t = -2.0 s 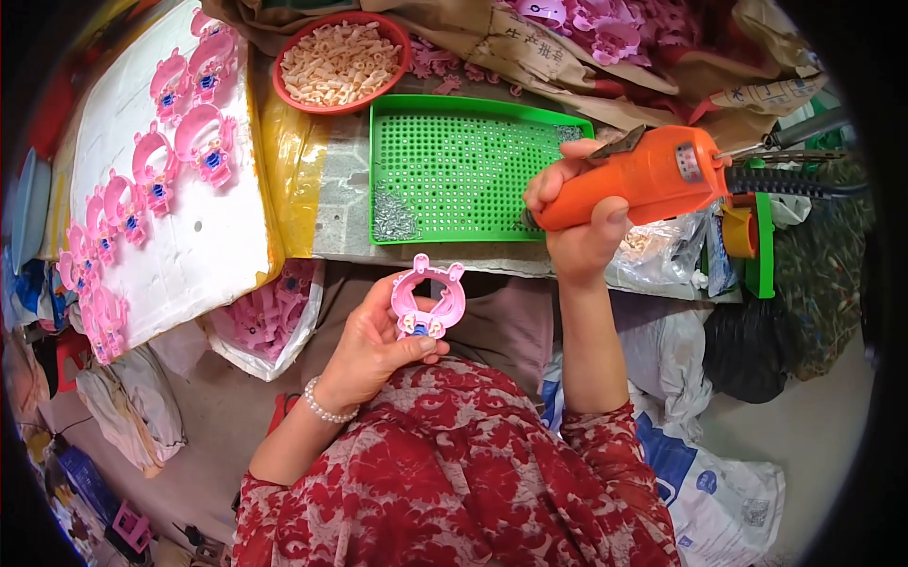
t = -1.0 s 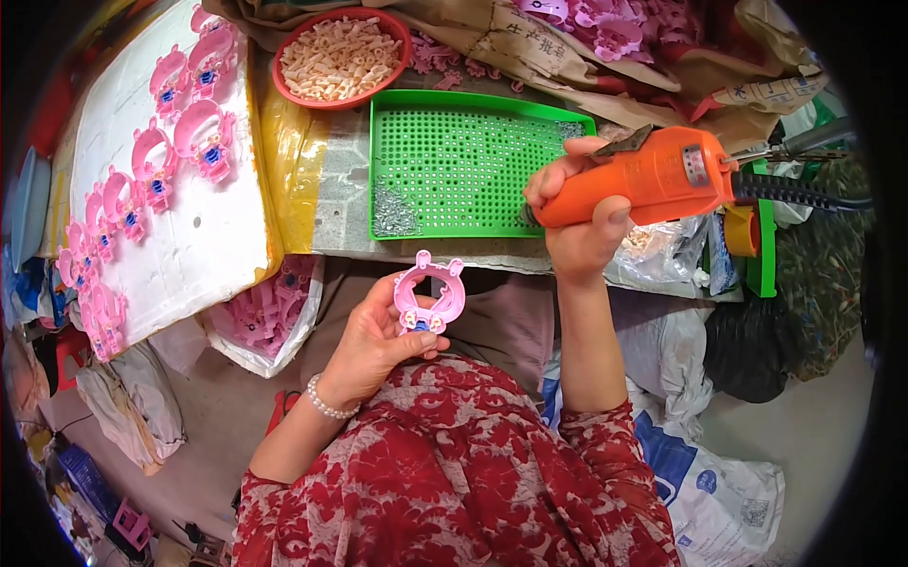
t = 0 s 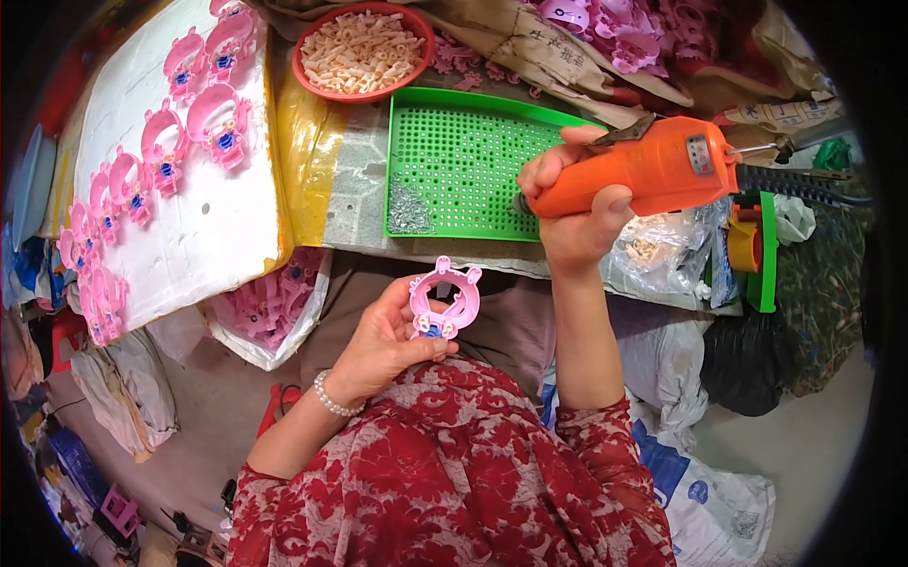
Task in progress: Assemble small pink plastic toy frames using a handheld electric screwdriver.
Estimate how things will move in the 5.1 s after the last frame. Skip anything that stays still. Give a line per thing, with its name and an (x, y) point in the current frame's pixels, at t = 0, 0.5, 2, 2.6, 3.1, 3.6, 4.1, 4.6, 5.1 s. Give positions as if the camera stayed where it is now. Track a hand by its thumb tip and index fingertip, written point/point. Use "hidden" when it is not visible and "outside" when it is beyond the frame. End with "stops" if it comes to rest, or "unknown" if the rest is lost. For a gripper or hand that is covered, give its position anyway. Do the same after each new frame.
orange electric screwdriver: (638, 172) (672, 201) (623, 310) (618, 319) (628, 313) (639, 307) (691, 296) (689, 293) (691, 276)
pink plastic toy frame: (443, 302) (443, 278) (434, 273) (431, 275) (428, 276) (435, 277) (530, 167) (538, 154) (516, 181)
left hand: (448, 345)/(442, 279) (458, 328)/(439, 252) (464, 325)/(430, 248) (461, 324)/(430, 251) (454, 326)/(423, 250) (461, 328)/(428, 246) (545, 232)/(525, 150) (554, 209)/(532, 137) (536, 253)/(513, 163)
right hand: (631, 199)/(567, 130) (693, 244)/(595, 141) (641, 367)/(512, 232) (635, 378)/(510, 247) (668, 374)/(544, 238) (664, 374)/(549, 239) (703, 346)/(629, 232) (675, 335)/(612, 232) (687, 321)/(618, 220)

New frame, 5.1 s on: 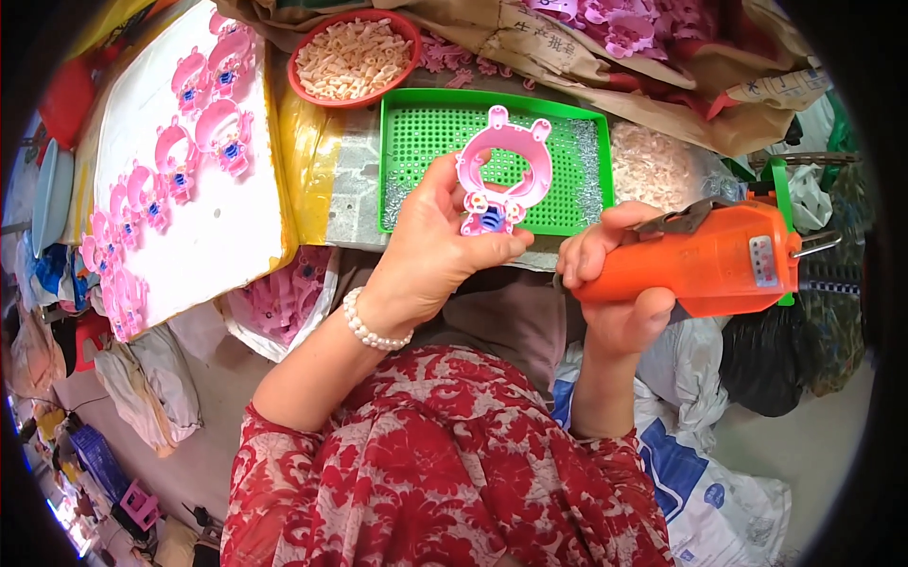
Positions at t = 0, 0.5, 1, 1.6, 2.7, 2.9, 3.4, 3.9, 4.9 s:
orange electric screwdriver: (684, 261) (683, 174) (599, 129) (612, 141) (593, 304) (595, 303) (587, 330) (620, 161) (604, 154)
pink plastic toy frame: (502, 173) (439, 239) (432, 270) (427, 260) (432, 247) (436, 247) (439, 251) (471, 281) (468, 278)
left hand: (524, 243)/(501, 155) (451, 291)/(441, 226) (437, 322)/(428, 254) (438, 309)/(423, 249) (444, 300)/(423, 239) (446, 298)/(427, 240) (449, 299)/(428, 247) (470, 326)/(464, 273) (472, 325)/(465, 270)
right hand: (678, 308)/(607, 206) (711, 220)/(594, 118) (600, 161)/(530, 100) (632, 169)/(543, 94) (653, 390)/(536, 208) (647, 390)/(529, 209) (604, 410)/(494, 246) (665, 208)/(553, 104) (620, 179)/(533, 112)

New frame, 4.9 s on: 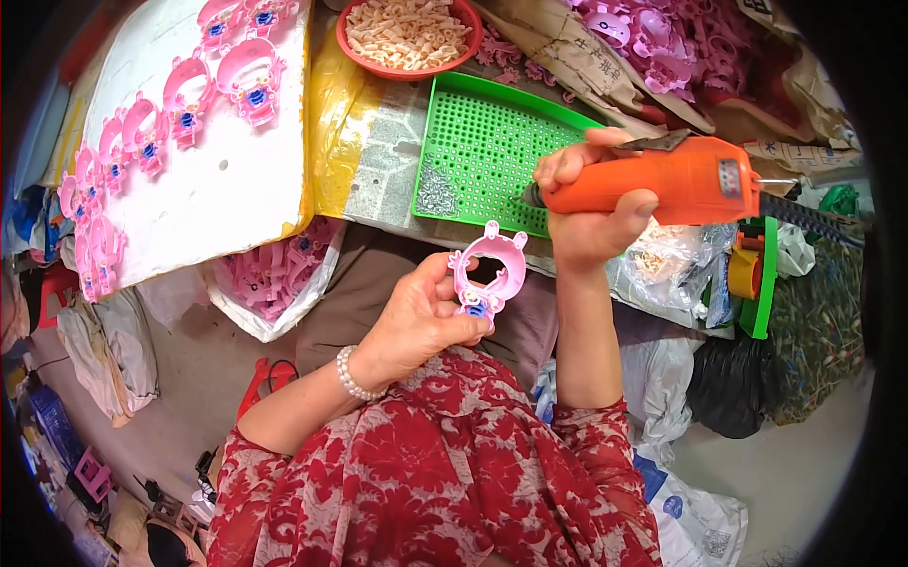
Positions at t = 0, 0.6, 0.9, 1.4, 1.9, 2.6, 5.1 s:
orange electric screwdriver: (653, 183) (660, 344) (652, 339) (632, 339) (671, 346) (664, 317) (679, 204)
pink plastic toy frame: (145, 136) (145, 136) (145, 136) (145, 136) (145, 136) (145, 136) (323, 263)
left hand: (488, 322)/(483, 266) (493, 309)/(487, 267) (494, 310)/(488, 270) (495, 309)/(488, 274) (480, 323)/(479, 273) (282, 246)/(264, 217) (331, 303)/(328, 234)
right hand: (668, 210)/(590, 127) (672, 422)/(618, 262) (670, 402)/(594, 258) (642, 403)/(568, 264) (706, 417)/(649, 263) (686, 370)/(620, 241) (691, 237)/(613, 147)

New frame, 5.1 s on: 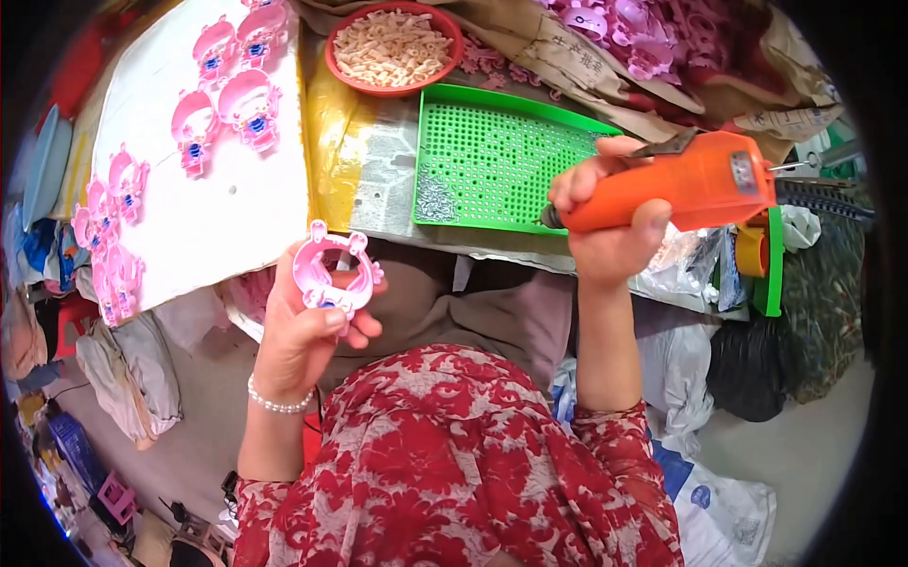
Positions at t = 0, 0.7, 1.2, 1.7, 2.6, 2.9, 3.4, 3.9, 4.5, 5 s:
orange electric screwdriver: (667, 187) (641, 194) (642, 196) (688, 267) (617, 304) (612, 312) (621, 319) (636, 176) (630, 176) (676, 287)
pink plastic toy frame: (335, 275) (434, 301) (450, 288) (455, 270) (454, 266) (457, 266) (467, 272) (497, 290) (497, 286) (497, 279)
left hand: (344, 312)/(338, 249) (438, 329)/(446, 299) (449, 326)/(456, 282) (460, 313)/(458, 272) (465, 306)/(460, 268) (470, 307)/(466, 270) (471, 304)/(476, 273) (489, 325)/(499, 297) (495, 323)/(494, 290) (500, 313)/(499, 283)
right hand: (681, 218)/(599, 140) (641, 225)/(576, 152) (644, 223)/(576, 151) (719, 330)/(646, 181) (644, 360)/(544, 230) (621, 372)/(536, 242) (623, 377)/(537, 259) (643, 200)/(569, 134) (637, 200)/(564, 136) (711, 359)/(627, 201)

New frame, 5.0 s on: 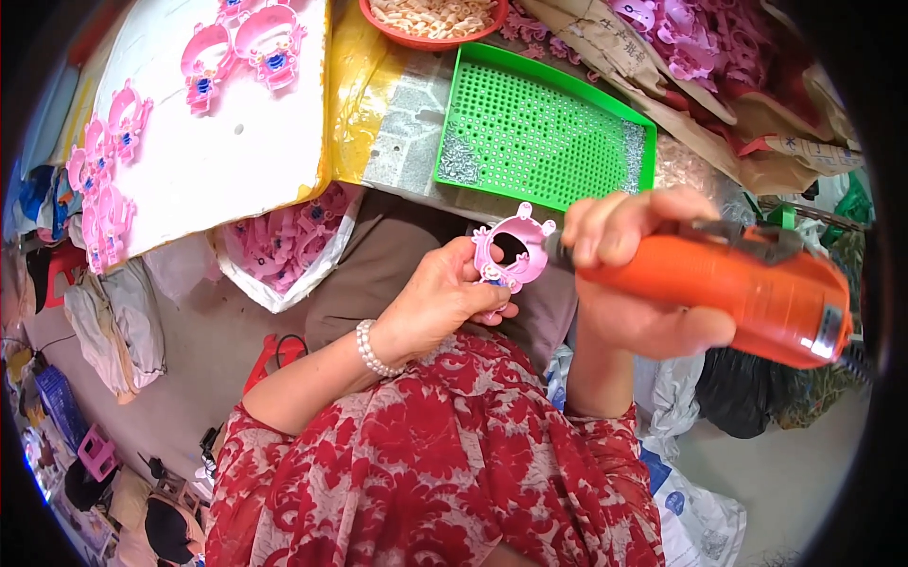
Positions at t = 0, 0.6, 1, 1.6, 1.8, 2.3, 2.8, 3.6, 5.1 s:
orange electric screwdriver: (709, 286) (662, 309) (650, 303) (652, 315) (690, 312) (677, 289) (688, 268) (690, 260) (701, 136)
pink plastic toy frame: (511, 252) (503, 251) (501, 247) (505, 244) (479, 249) hidden hidden hidden hidden
pink plastic toy frame: (270, 47) (270, 47) (270, 47) (270, 47) (270, 47) (270, 47) (270, 47) (282, 31) (483, 218)
left hand: (509, 288)/(511, 257) (509, 291)/(507, 263) (511, 284)/(504, 267) (513, 291)/(503, 269) (481, 290)/(478, 259) (319, 236)/(304, 221) (335, 220)/(328, 196) (296, 48)/(262, 57) (479, 268)/(485, 194)
right hand: (731, 366)/(673, 189) (661, 378)/(595, 222) (654, 365)/(584, 218) (669, 377)/(595, 230) (712, 387)/(658, 220) (695, 346)/(624, 195) (698, 323)/(636, 191) (687, 303)/(636, 197) (695, 137)/(651, 92)

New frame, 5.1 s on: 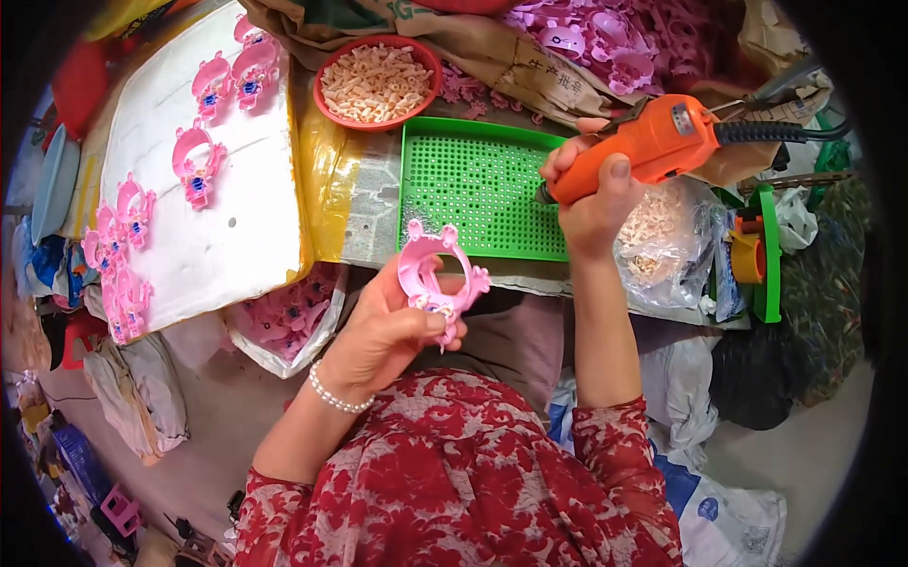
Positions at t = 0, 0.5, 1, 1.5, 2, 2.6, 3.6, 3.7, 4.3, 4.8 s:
orange electric screwdriver: (636, 152) (628, 152) (621, 148) (668, 193) (672, 334) (647, 322) (648, 330) (671, 322) (635, 163) (616, 148)
pink plastic toy frame: (437, 281) (483, 301) (488, 299) (476, 285) (469, 277) (475, 281) (480, 288) (476, 284) (475, 297) (476, 295)
left hand: (442, 324)/(446, 256) (488, 345)/(484, 281) (492, 347)/(488, 287) (478, 328)/(470, 278) (482, 313)/(466, 277) (483, 317)/(470, 278) (487, 324)/(475, 285) (485, 322)/(473, 281) (482, 334)/(476, 284) (484, 334)/(478, 295)
right hand: (624, 157)/(584, 122) (622, 161)/(580, 124) (615, 156)/(576, 119) (698, 222)/(608, 129) (709, 420)/(644, 243) (669, 407)/(588, 234) (667, 398)/(577, 260) (706, 393)/(613, 243) (633, 175)/(581, 129) (608, 152)/(572, 121)

